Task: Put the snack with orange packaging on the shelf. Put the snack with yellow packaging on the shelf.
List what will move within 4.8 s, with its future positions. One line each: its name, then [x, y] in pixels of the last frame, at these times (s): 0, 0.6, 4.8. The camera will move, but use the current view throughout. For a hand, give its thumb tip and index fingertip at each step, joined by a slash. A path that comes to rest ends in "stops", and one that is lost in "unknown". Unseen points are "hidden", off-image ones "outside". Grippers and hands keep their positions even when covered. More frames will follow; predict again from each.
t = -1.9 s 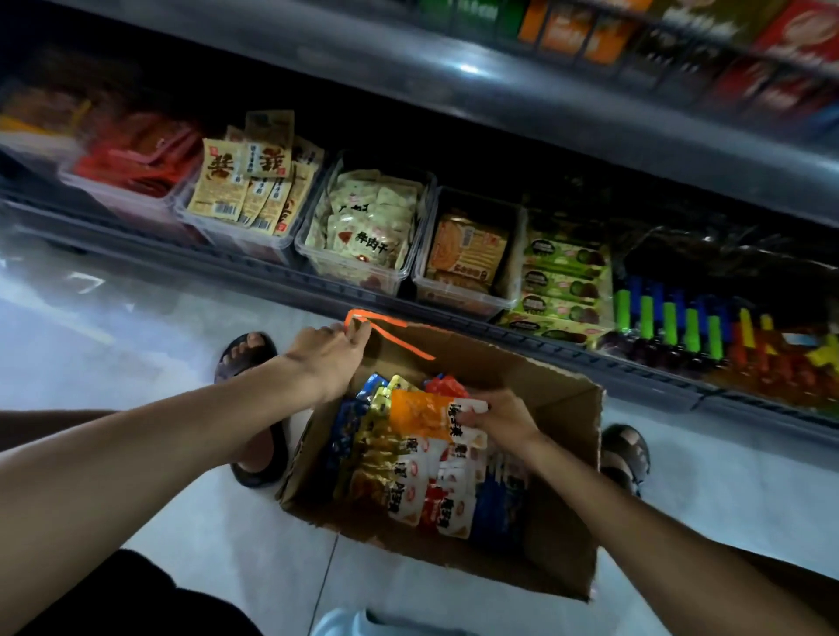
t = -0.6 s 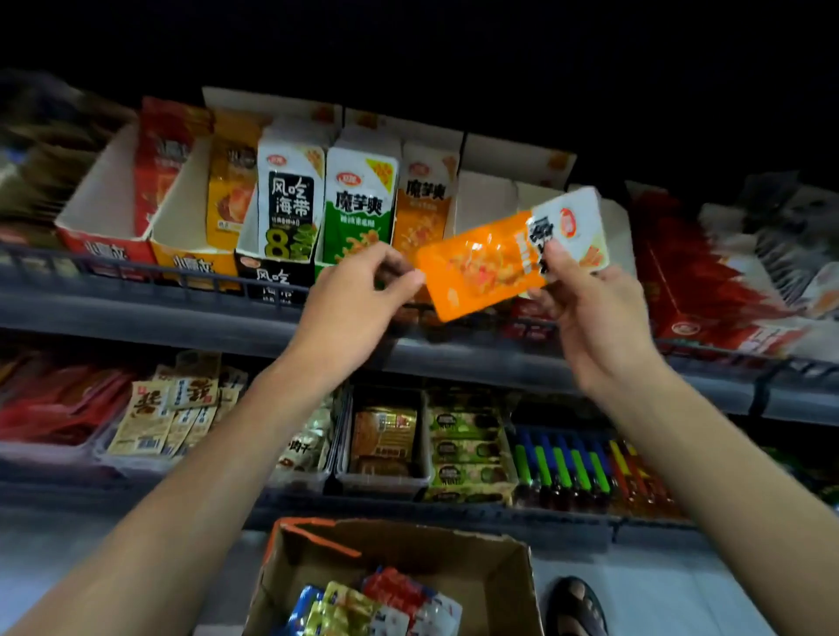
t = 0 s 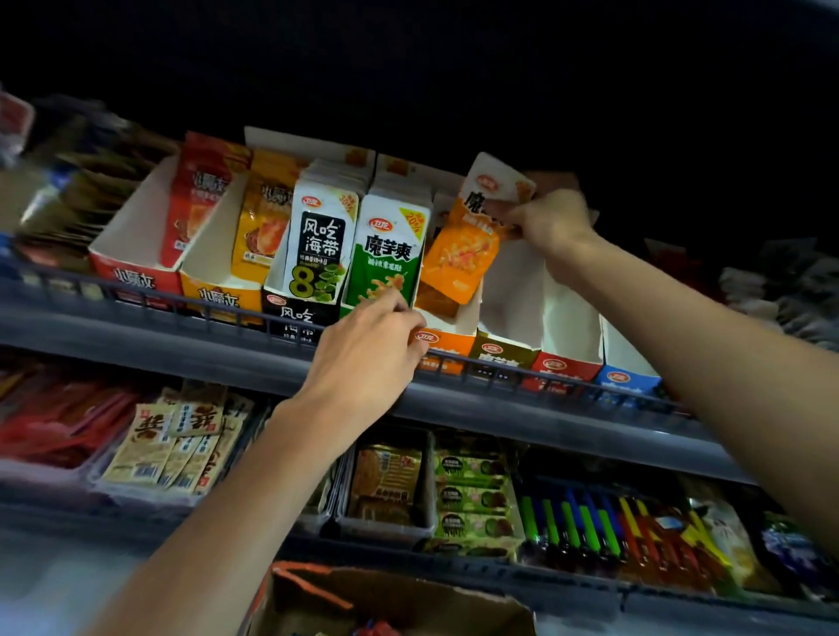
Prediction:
orange snack packet: [472, 233] [441, 261] hidden
right hand: [480, 211]/[491, 196] [461, 237]/[453, 191] unknown

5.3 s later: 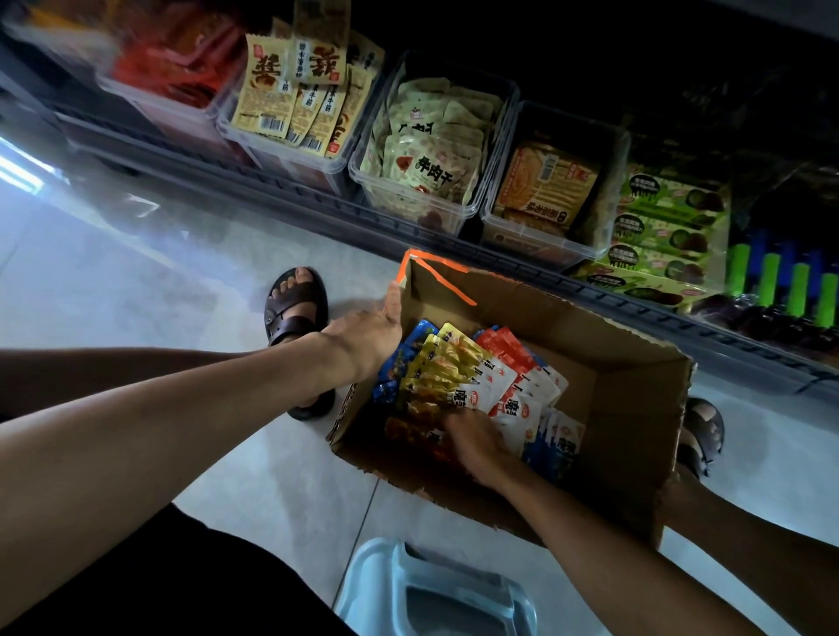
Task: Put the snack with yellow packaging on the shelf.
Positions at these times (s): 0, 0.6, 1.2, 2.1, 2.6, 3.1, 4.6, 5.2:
bunch of yellow snack packets: hidden [500, 345] outside outside outside outside hidden outside

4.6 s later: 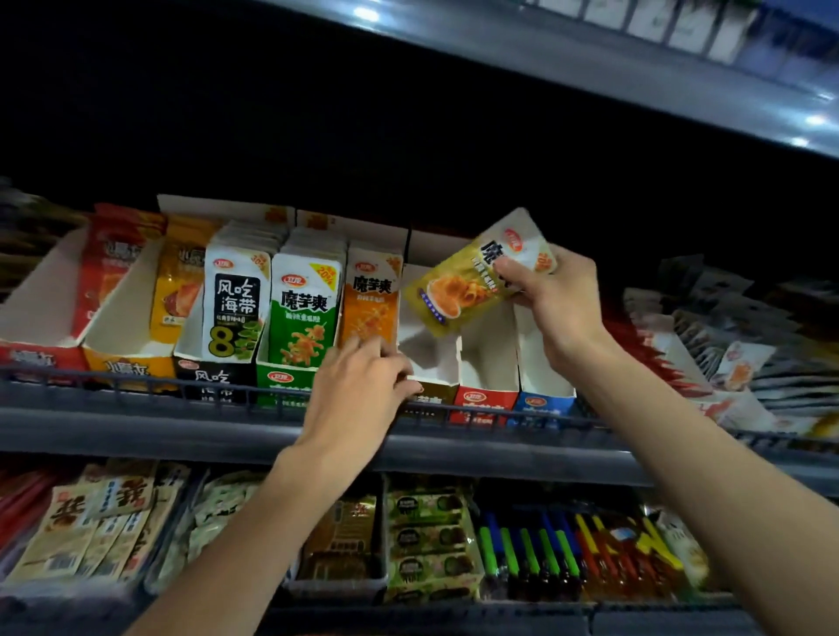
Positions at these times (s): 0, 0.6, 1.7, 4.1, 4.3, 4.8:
bunch of yellow snack packets: [477, 274] [424, 311] [419, 309] hidden hidden [424, 311]
bunch of yellow snack packets: hidden hidden hidden outside outside [429, 592]
left hand: [421, 374]/[413, 358] [422, 369]/[413, 364] [422, 369]/[410, 366] outside outside/[218, 629] [395, 624]/[398, 605]
right hand: [499, 262]/[505, 251] [415, 301]/[425, 270] [454, 293]/[433, 278] outside outside [461, 562]/[451, 505]

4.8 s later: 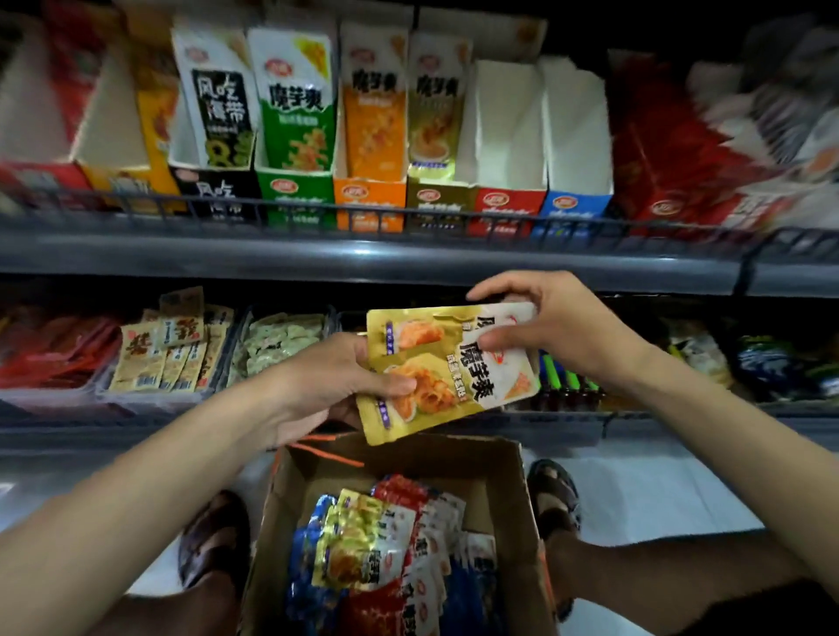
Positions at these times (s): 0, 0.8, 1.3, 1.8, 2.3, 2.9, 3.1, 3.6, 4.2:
bunch of yellow snack packets: [448, 368] [447, 368] [440, 343] [460, 320] [471, 309] [467, 311] [453, 301] [460, 229] [514, 11]
left hand: [417, 389]/[421, 381] [450, 389]/[481, 412] [455, 374]/[453, 375] [462, 361]/[464, 368] [469, 350]/[466, 337] [465, 351]/[462, 355] [465, 331]/[471, 340] [470, 262]/[487, 278] [410, 173]/[398, 143]
right hand: [478, 345]/[469, 299] [450, 324]/[453, 313] [447, 299]/[455, 254] [442, 283]/[462, 247] [460, 272]/[486, 235] [451, 278]/[480, 242] [473, 278]/[476, 253] [482, 219]/[471, 203] [533, 1]/outside

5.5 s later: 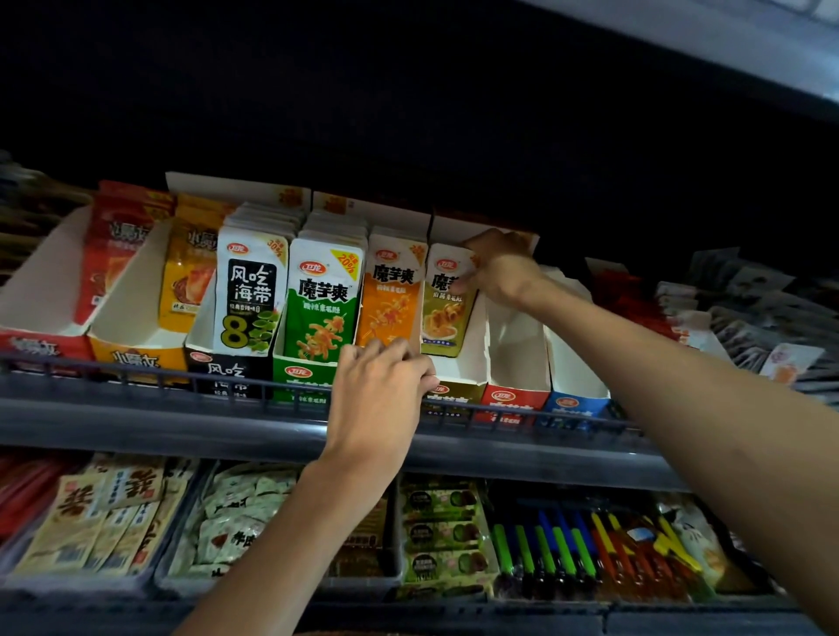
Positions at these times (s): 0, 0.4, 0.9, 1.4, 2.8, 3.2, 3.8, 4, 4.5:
bunch of yellow snack packets: hidden hidden hidden hidden hidden outside outside [442, 600] [440, 568]
left hand: [437, 363]/[430, 365] [437, 367]/[429, 373] [436, 372]/[428, 381] [430, 388]/[428, 370] outside outside outside [424, 607]/[413, 599] [449, 621]/[463, 617]
right hand: [442, 293]/[451, 256] [458, 275]/[461, 240] [458, 294]/[443, 298] [453, 312]/[442, 305] unknown

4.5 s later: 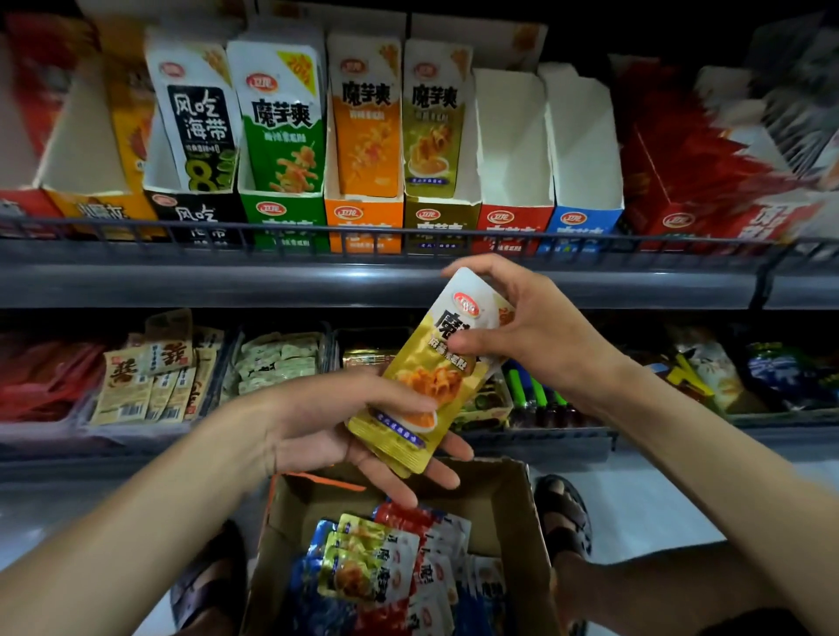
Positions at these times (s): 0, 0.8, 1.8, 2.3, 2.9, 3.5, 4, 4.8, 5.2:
bunch of yellow snack packets: [431, 371] [441, 349] [432, 342] [554, 103] [458, 90] [434, 126] [432, 126] [426, 126] hidden
left hand: [441, 410]/[459, 412] [450, 378]/[456, 376] [447, 369]/[464, 381] [385, 194]/[407, 192] [427, 197]/[419, 199] [426, 188]/[418, 196] [424, 186]/[418, 192] [347, 359]/[353, 347] [271, 523]/[273, 462]
right hand: [447, 346]/[443, 283] [442, 285]/[448, 264] [461, 326]/[445, 311] [576, 92]/[575, 79] [457, 73]/[473, 58] [443, 113]/[438, 58] [462, 112]/[431, 26] [399, 372]/[382, 360] [394, 572]/[387, 544]

